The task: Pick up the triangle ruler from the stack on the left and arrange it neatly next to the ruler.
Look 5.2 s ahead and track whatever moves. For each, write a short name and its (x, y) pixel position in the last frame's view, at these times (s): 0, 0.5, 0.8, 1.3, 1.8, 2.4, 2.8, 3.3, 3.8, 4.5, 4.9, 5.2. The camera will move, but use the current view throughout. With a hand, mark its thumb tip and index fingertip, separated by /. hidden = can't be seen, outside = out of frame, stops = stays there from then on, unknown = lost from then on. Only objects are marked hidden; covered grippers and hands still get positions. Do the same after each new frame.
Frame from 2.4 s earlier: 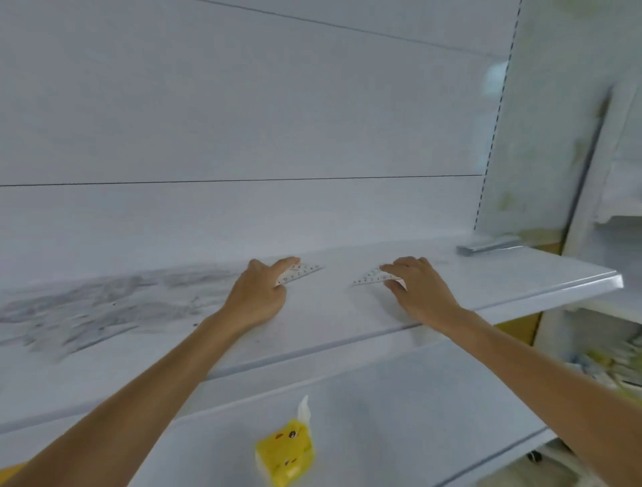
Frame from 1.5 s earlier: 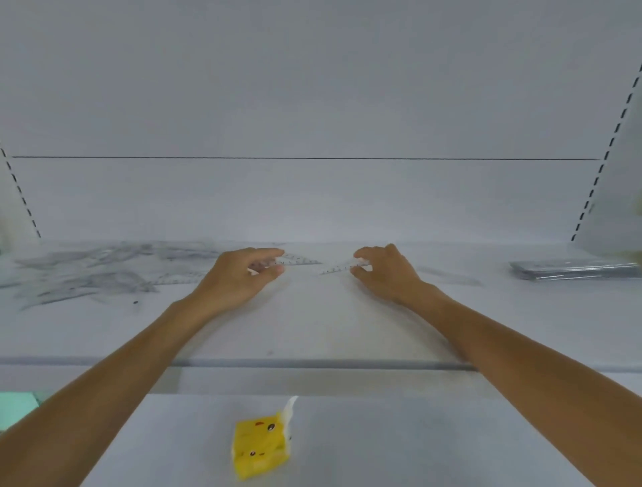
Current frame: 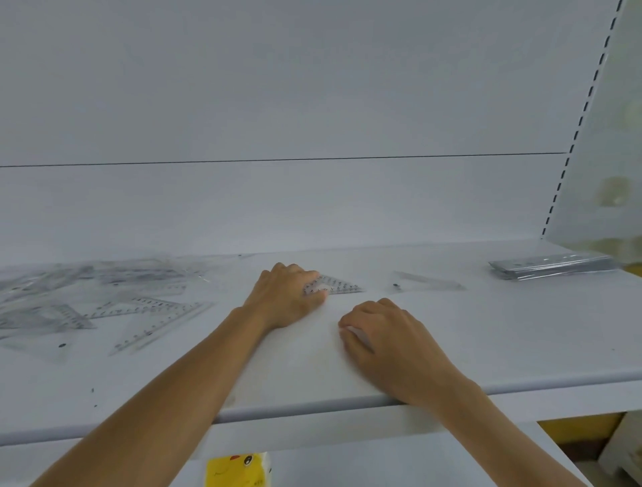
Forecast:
clear straight ruler: hidden hidden hidden hidden (52, 291) (3, 245) (164, 240) (493, 273) (611, 283) (522, 257) (526, 261) (559, 262)
clear straight ruler: hidden hidden hidden hidden hidden outside (25, 301) (354, 278) (514, 264) (459, 244) (478, 255) (506, 241)
left hand: (322, 287)/(317, 276) (316, 274)/(312, 260) (164, 290)/(176, 278) outside outside outside (18, 307)/(38, 286) (361, 290)/(356, 278) (499, 280)/(488, 266) (428, 264)/(425, 255) (455, 276)/(444, 267) (485, 259)/(472, 253)
right hand: (343, 318)/(338, 324) (339, 318)/(334, 312) (239, 281)/(241, 269) (75, 293)/(86, 277) (92, 284)/(92, 298) (32, 244)/(40, 240) (183, 247)/(189, 229) (517, 296)/(524, 271) (636, 302)/(634, 275) (541, 265)/(531, 245) (543, 266)/(525, 248) (589, 277)/(572, 269)

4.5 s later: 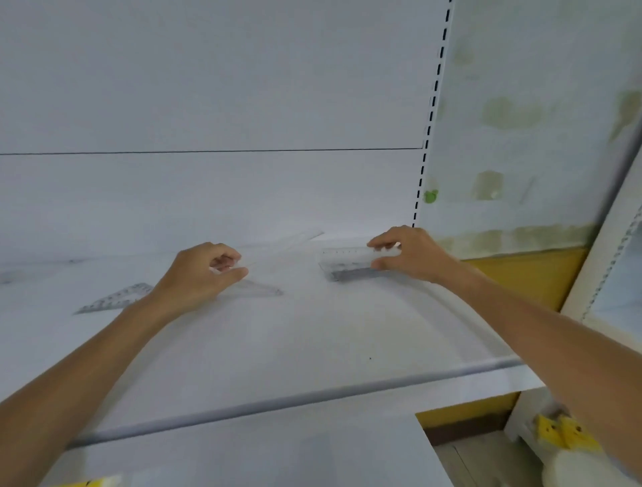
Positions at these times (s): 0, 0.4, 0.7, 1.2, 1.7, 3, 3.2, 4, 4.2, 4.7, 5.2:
clear straight ruler: (353, 258) (359, 262) (378, 264) hidden hidden hidden hidden hidden hidden hidden hidden
clear straight ruler: (281, 247) (295, 259) (328, 244) (403, 252) (405, 260) hidden hidden hidden hidden hidden hidden
left hand: (244, 270)/(242, 261) (260, 283)/(254, 273) (294, 264)/(290, 257) (372, 253)/(367, 243) (371, 258)/(362, 242) outside outside outside outside outside outside
right hand: (369, 265)/(366, 245) (372, 267)/(363, 248) (399, 278)/(394, 270) (411, 295)/(400, 287) (410, 296)/(398, 284) outside outside outside outside outside outside

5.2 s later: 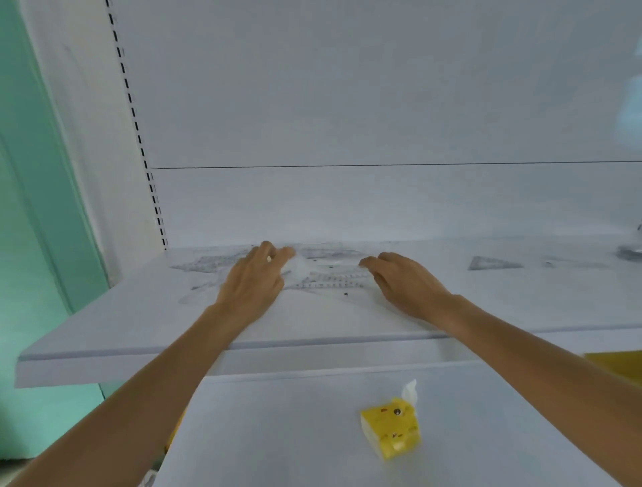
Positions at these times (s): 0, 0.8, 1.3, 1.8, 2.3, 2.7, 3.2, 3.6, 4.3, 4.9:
clear triangle ruler: (353, 264) (543, 241) (601, 249) (587, 257) outside outside hidden hidden hidden hidden
clear triangle ruler: (294, 263) (485, 251) (587, 255) (585, 264) (604, 246) (606, 247) (604, 259) (603, 260) (618, 260) hidden
left hand: (275, 269)/(288, 251) (467, 261)/(451, 250) (565, 272)/(534, 245) (551, 270)/(531, 262) (573, 254)/(557, 243) (579, 252)/(564, 244) (578, 262)/(567, 253) (578, 263)/(567, 256) (511, 265)/(504, 260) (274, 285)/(273, 280)
right hand: (376, 265)/(360, 258) (546, 249)/(534, 237) (601, 249)/(581, 241) (589, 259)/(565, 257) (634, 280)/(615, 286) (633, 278)/(612, 283) (633, 277)/(612, 282) (635, 278)/(616, 284) (555, 272)/(537, 266) (355, 271)/(348, 262)

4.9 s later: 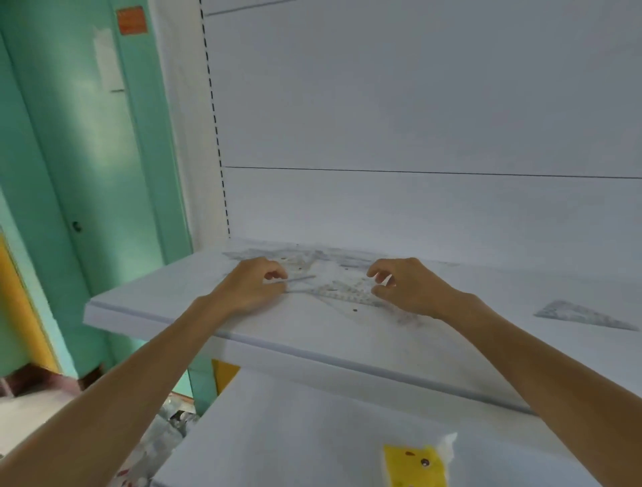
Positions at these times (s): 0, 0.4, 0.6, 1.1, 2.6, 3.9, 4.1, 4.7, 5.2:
clear triangle ruler: (351, 291) (351, 291) (339, 289) (339, 283) outside outside stops
clear straight ruler: hidden hidden hidden (274, 271) (591, 272) outside outside outside outside
left hand: (284, 285)/(287, 280) (273, 279)/(272, 270) (270, 274)/(274, 271) (264, 274)/(266, 261) (545, 292)/(541, 267) outside outside outside outside
right hand: (369, 286)/(366, 276) (323, 287)/(331, 279) (320, 283)/(326, 277) (326, 273)/(334, 277) outside outside outside outside outside

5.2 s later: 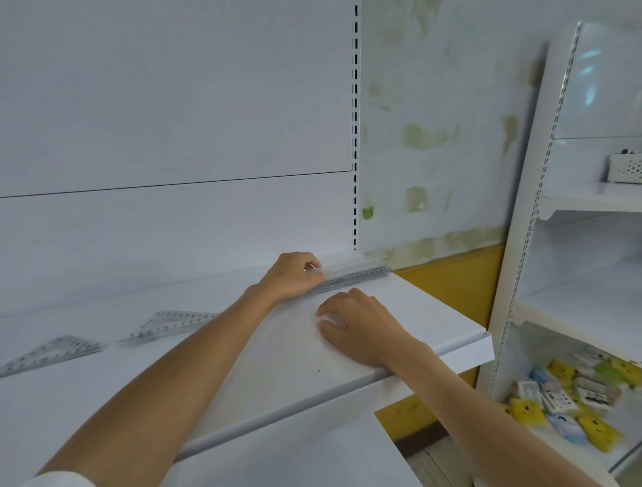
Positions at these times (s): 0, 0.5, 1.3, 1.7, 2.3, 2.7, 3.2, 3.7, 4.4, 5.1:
clear straight ruler: (346, 266) (340, 271) hidden hidden hidden hidden hidden hidden hidden (334, 276)
clear triangle ruler: hidden hidden hidden hidden hidden hidden outside outside outside (108, 299)
left hand: (323, 274)/(321, 267) (299, 275)/(297, 264) outside unknown
right hand: (319, 314)/(313, 307) (320, 316)/(316, 307) outside outside outside outside outside outside outside (106, 307)/(141, 279)

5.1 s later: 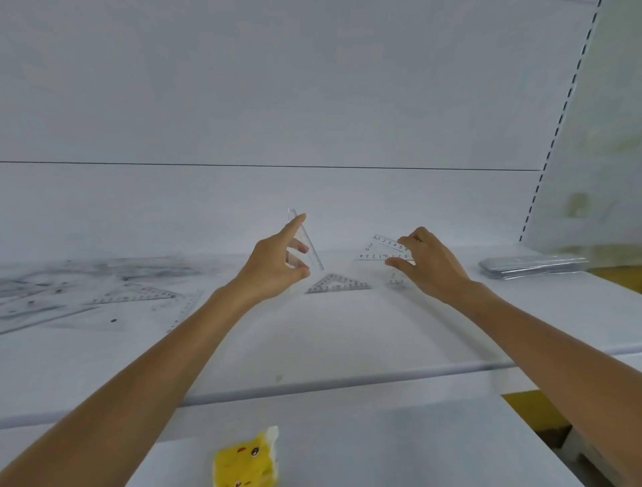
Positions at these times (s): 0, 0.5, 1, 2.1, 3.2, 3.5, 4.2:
clear triangle ruler: (384, 250) (403, 259) (441, 262) (441, 275) (524, 272) stops
clear triangle ruler: (304, 241) (324, 251) (380, 231) (353, 249) (414, 239) (417, 246) (426, 268)
left hand: (308, 266)/(308, 214) (345, 271)/(330, 227) (361, 230)/(365, 235) (364, 261)/(352, 227) (413, 231)/(399, 196) (412, 247)/(400, 223) (414, 262)/(403, 271)
right hand: (388, 255)/(399, 239) (403, 267)/(413, 251) (424, 267)/(424, 246) (409, 278)/(401, 257) (458, 297)/(448, 296) stops

